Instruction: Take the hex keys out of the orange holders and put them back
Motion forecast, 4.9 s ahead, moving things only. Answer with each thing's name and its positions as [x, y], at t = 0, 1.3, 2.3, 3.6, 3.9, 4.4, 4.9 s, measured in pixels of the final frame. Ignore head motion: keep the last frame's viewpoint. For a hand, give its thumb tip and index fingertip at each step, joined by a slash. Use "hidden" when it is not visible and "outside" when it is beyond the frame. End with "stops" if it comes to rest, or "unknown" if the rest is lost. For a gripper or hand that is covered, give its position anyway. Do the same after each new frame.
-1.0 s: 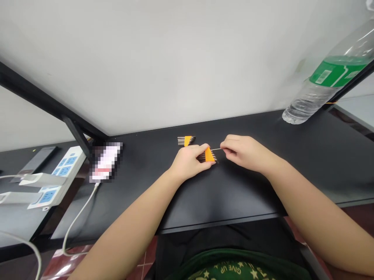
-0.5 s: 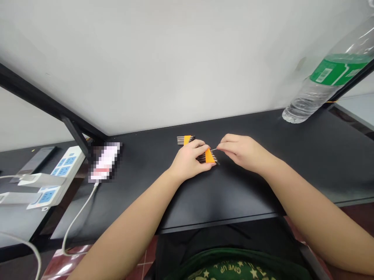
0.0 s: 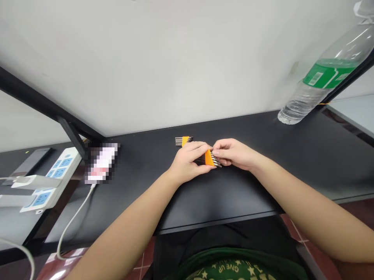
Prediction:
orange hex key holder: [209, 159] [206, 156] [208, 158] [233, 138] [236, 137] stops
orange hex key holder: [185, 141] [185, 141] [185, 141] [185, 143] [201, 152] [205, 154] [203, 154]
bunch of silver hex keys: [179, 141] [179, 141] [179, 141] [190, 141] [195, 153] [209, 152] [209, 149]
left hand: [215, 165]/[214, 151] [209, 163]/[207, 151] [211, 164]/[209, 156] [187, 150]/[188, 135] [204, 160]/[203, 141] [209, 163]/[206, 143] [206, 163]/[205, 145]
right hand: [211, 153]/[215, 156] [222, 150]/[220, 154] [218, 153]/[210, 156] [234, 135]/[235, 132] [213, 146]/[208, 140] [207, 151]/[208, 147] [209, 150]/[210, 145]

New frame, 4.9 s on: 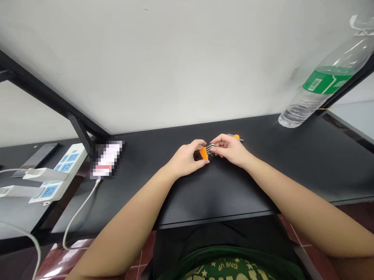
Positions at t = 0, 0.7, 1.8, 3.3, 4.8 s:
orange hex key holder: [204, 153] [200, 153] [197, 149] [204, 151] [195, 149]
left hand: [207, 162]/[207, 145] [203, 160]/[204, 150] [201, 157]/[199, 145] [207, 159]/[207, 146] [198, 156]/[198, 145]
right hand: [210, 149]/[211, 145] [211, 146]/[216, 144] [220, 140]/[226, 140] [209, 156]/[206, 155] [221, 150]/[228, 156]

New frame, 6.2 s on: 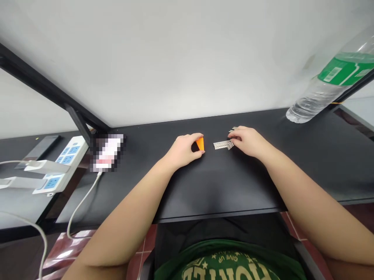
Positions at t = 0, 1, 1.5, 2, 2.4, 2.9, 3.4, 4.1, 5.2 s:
orange hex key holder: [201, 144] [203, 144] [210, 150] [206, 145] [204, 141] [204, 141] [205, 143] [210, 147] [208, 146]
largest silver hex key: hidden [215, 137] [215, 144] [209, 139] [208, 135] [207, 134] hidden hidden hidden
large silver hex key: hidden hidden hidden hidden [228, 140] [215, 136] [215, 138] [216, 143] hidden
left hand: [202, 151]/[204, 137] [207, 153]/[207, 138] [213, 159]/[218, 144] [210, 153]/[209, 136] [210, 147]/[205, 133] [208, 149]/[206, 135] [209, 151]/[208, 135] [213, 156]/[214, 140] [211, 152]/[215, 142]
right hand: [234, 139]/[228, 140] [228, 136]/[222, 140] [219, 144]/[211, 145] [232, 140]/[228, 141] [237, 144]/[237, 142] [226, 136]/[222, 140] [230, 137]/[221, 142] [222, 143]/[217, 147] [235, 146]/[238, 146]

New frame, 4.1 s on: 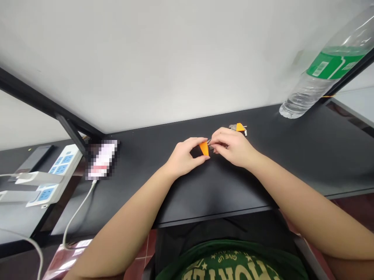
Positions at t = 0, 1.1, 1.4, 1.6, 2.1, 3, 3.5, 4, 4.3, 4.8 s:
medium silver hex key: hidden [224, 143] [215, 137] [210, 140] [208, 143] hidden hidden hidden hidden hidden
medium silver hex key: hidden hidden hidden hidden hidden [217, 146] [223, 143] [210, 142] [210, 144] [209, 146]
left hand: [208, 158]/[208, 141] [206, 154]/[209, 143] [204, 152]/[201, 133] [203, 152]/[198, 132] [204, 154]/[203, 136] [207, 157]/[205, 137] [206, 156]/[205, 136] [204, 153]/[201, 135] [205, 154]/[203, 135] [208, 156]/[206, 137]
right hand: [216, 144]/[211, 148] [231, 146]/[233, 146] [225, 139]/[223, 140] [222, 139]/[218, 142] [222, 141]/[212, 145] [225, 138]/[225, 140] [233, 146]/[232, 146] [222, 140]/[219, 145] [222, 142]/[217, 147] [213, 148]/[208, 152]

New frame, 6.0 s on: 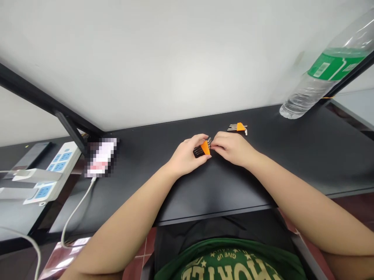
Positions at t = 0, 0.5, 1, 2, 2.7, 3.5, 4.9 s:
small silver hex key: hidden [217, 147] [226, 141] [211, 146] [210, 147] hidden hidden
small silver hex key: hidden hidden [217, 148] hidden hidden [216, 148] [210, 148]
right hand: [214, 146]/[212, 151] [227, 144]/[226, 147] [230, 146]/[234, 146] [218, 145]/[215, 150] [213, 150]/[213, 153] [225, 144]/[224, 147] [220, 146]/[215, 152]

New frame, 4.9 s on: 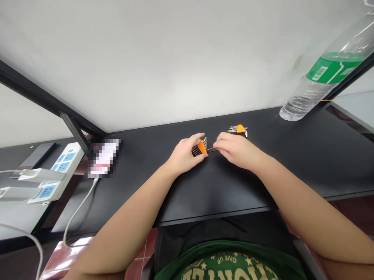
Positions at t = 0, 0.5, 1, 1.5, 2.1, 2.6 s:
right hand: [220, 147]/[215, 153] [213, 152]/[206, 157] [213, 150]/[209, 154] [227, 151]/[227, 154] [224, 156]/[224, 158] [220, 154]/[220, 157]

